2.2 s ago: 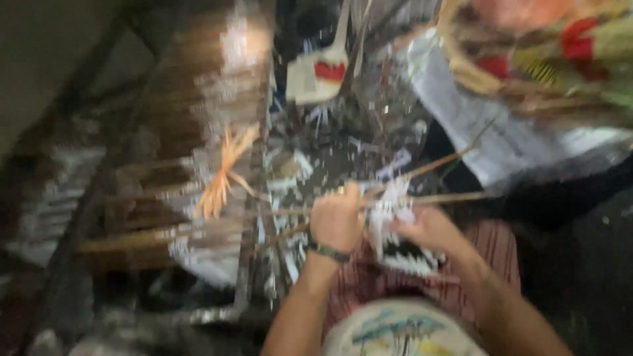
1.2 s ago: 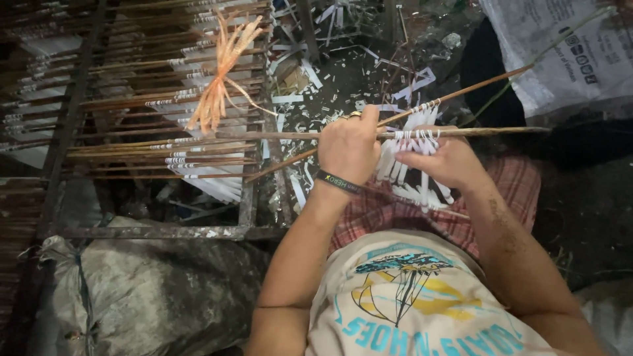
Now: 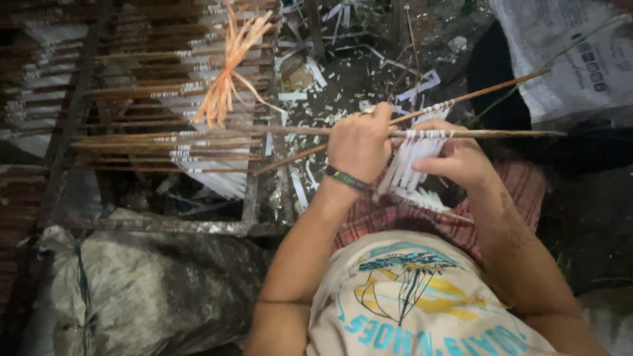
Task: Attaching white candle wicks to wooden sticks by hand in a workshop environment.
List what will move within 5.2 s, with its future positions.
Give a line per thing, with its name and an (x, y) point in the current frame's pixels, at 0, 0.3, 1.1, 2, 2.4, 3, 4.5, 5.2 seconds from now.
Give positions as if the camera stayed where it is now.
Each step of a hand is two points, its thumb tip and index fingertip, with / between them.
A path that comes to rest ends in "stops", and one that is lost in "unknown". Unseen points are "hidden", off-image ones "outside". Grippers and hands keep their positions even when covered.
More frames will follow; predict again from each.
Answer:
grey-brown wooden stick with wicks: (396, 133) (401, 147) (381, 155) (372, 151) (385, 157) (382, 163) (367, 144) (376, 139)
thin brown wooden stick: (398, 121) (424, 116) (435, 121) (427, 119) (432, 127) (434, 133) (397, 122) (423, 116)
small bunch of white wicks: (433, 117) (448, 122) (478, 140) (481, 128) (479, 130) (515, 128) (541, 149) hidden
small bunch of white wicks: hidden hidden (436, 138) (444, 134) (449, 139) (448, 144) (427, 122) (454, 114)
left hand: (387, 133)/(386, 126) (381, 135)/(391, 111) (398, 139)/(387, 121) (384, 134)/(383, 117) (406, 141)/(405, 137) (404, 152)/(392, 153) (385, 139)/(377, 141) (399, 141)/(398, 134)
right hand: (407, 168)/(407, 134) (459, 127)/(469, 111) (491, 113)/(487, 106) (487, 120)/(497, 108) (491, 109)/(503, 105) (551, 104)/(550, 108) (548, 119)/(562, 107) (471, 152)/(480, 132)

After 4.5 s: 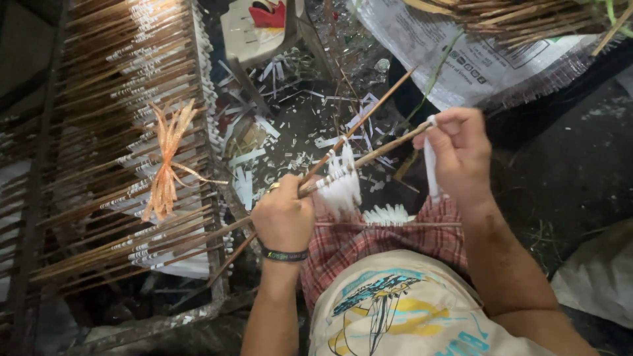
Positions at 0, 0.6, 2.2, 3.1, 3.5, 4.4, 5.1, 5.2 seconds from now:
grey-brown wooden stick with wicks: (316, 185) (323, 178) (385, 208) (385, 208) (385, 208) (385, 208) hidden hidden
thin brown wooden stick: (316, 168) (337, 156) (271, 256) (326, 156) (340, 132) (301, 162) (304, 149) (308, 149)
orange-brown wooden stick with wicks: hidden hidden hidden (150, 261) (159, 273) (303, 184) (312, 175) (310, 176)
small bunch of white wicks: (341, 160) (360, 147) (275, 268) (362, 192) (384, 173) (346, 157) (332, 145) (330, 146)
left hand: (312, 186)/(305, 190) (326, 182)/(321, 178) (201, 261)/(200, 260) (159, 278)/(152, 265) (136, 283)/(131, 289) (294, 168)/(284, 162) (300, 165)/(287, 157) (299, 166)/(288, 159)
right hand: (426, 132)/(432, 121) (377, 179)/(377, 160) (406, 269)/(374, 237) unknown

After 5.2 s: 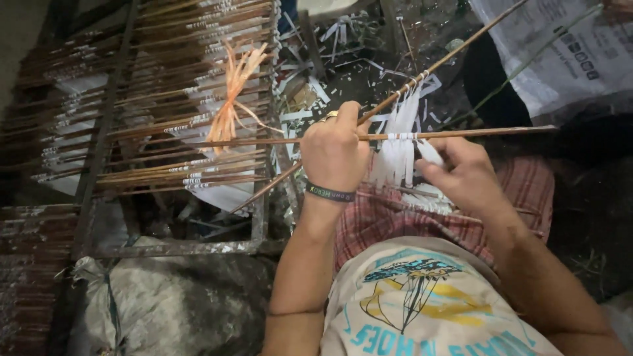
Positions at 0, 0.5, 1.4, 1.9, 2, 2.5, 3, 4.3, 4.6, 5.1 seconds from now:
thin brown wooden stick: (381, 107) (381, 108) (378, 119) (375, 124) (373, 126) (376, 131) (378, 130) (418, 140) (400, 146) (358, 148)
orange-brown wooden stick with wicks: (376, 136) (374, 135) (368, 140) (366, 143) (364, 145) (367, 148) (368, 146) (422, 174) (420, 178) (367, 173)
small bunch of white wicks: (405, 109) (417, 106) (414, 114) (415, 118) (414, 119) (408, 127) (410, 126) (439, 149) (444, 145) (512, 144)
left hand: (366, 124)/(358, 114) (369, 125)/(360, 116) (372, 130)/(363, 130) (372, 135)/(363, 134) (370, 135)/(362, 135) (375, 137)/(366, 137) (374, 137)/(368, 138) (412, 154)/(396, 158) (401, 160)/(389, 159) (359, 157)/(348, 159)
right hand: (418, 165)/(423, 151) (405, 169)/(426, 171) (414, 174)/(416, 156) (401, 175)/(409, 165) (406, 177)/(410, 162) (403, 177)/(411, 168) (404, 172)/(403, 160) (436, 128)/(442, 131) (474, 113)/(474, 118) (543, 88)/(547, 93)

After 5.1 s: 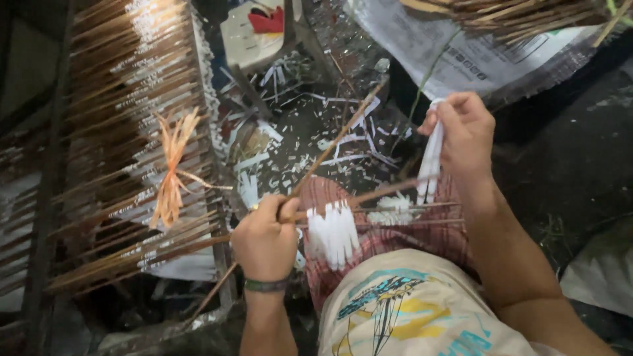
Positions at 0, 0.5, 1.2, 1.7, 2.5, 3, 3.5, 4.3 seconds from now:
thin brown wooden stick: (297, 193) (288, 183) (291, 182) (327, 168) (231, 179) (169, 209) (238, 170) (335, 114)
orange-brown wooden stick with wicks: (312, 214) (300, 195) (303, 192) (346, 174) (363, 166) (371, 155) (372, 199) hidden
small bunch of white wicks: (431, 153) (417, 173) (420, 168) (370, 191) hidden hidden hidden hidden
left hand: (299, 200)/(290, 205) (298, 184)/(288, 193) (300, 181)/(291, 190) (341, 169)/(333, 177) (238, 177)/(235, 175) (176, 198)/(175, 198) (307, 208)/(313, 205) (340, 168)/(323, 155)
right hand: (439, 102)/(443, 105) (416, 130)/(413, 131) (419, 135)/(420, 130) (375, 160)/(361, 150) (419, 162)/(434, 159) (426, 151)/(429, 149) (422, 195)/(423, 194) (432, 165)/(421, 160)

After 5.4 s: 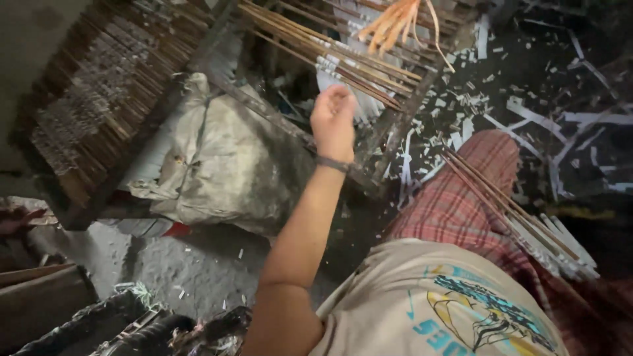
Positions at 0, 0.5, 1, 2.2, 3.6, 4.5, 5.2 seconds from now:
dark reddish wooden stick with wicks: (331, 67) (322, 72) (346, 29) (629, 183) outside outside outside
tan wooden stick with wicks: (326, 72) (319, 76) (341, 38) (607, 219) (611, 229) (602, 225) (600, 226)
left hand: (350, 100)/(344, 89) (357, 89)/(352, 89) (406, 81)/(393, 69) (619, 154)/(607, 155) (609, 170)/(603, 159) (599, 168)/(595, 158) (586, 171)/(590, 161)

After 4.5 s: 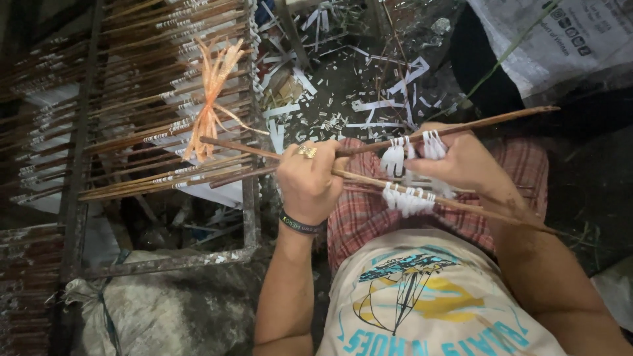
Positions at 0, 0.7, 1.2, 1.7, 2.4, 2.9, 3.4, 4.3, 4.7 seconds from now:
dark reddish wooden stick with wicks: (386, 144) (386, 145) (361, 135) (350, 114) (323, 106) (313, 106) (340, 114) (349, 128) (352, 139)
tan wooden stick with wicks: (376, 184) (380, 183) (396, 166) (383, 138) (361, 125) (353, 122) (368, 134) (386, 144) (380, 165)
small bunch of white wicks: hidden hidden (432, 184) (440, 157) (449, 136) (452, 135) (465, 125) (525, 144) (573, 157)
left hand: (349, 152)/(340, 150) (351, 156)/(342, 152) (314, 158)/(331, 153) (341, 129)/(323, 127) (314, 122)/(295, 123) (310, 123)/(289, 123) (331, 133)/(312, 134) (343, 147)/(324, 147) (333, 150)/(323, 158)
right hand: (411, 175)/(417, 160) (400, 166)/(402, 158) (452, 169)/(438, 154) (449, 133)/(446, 132) (443, 142)/(450, 122) (445, 134)/(451, 117) (468, 105)/(483, 99) (553, 99)/(551, 105) outside

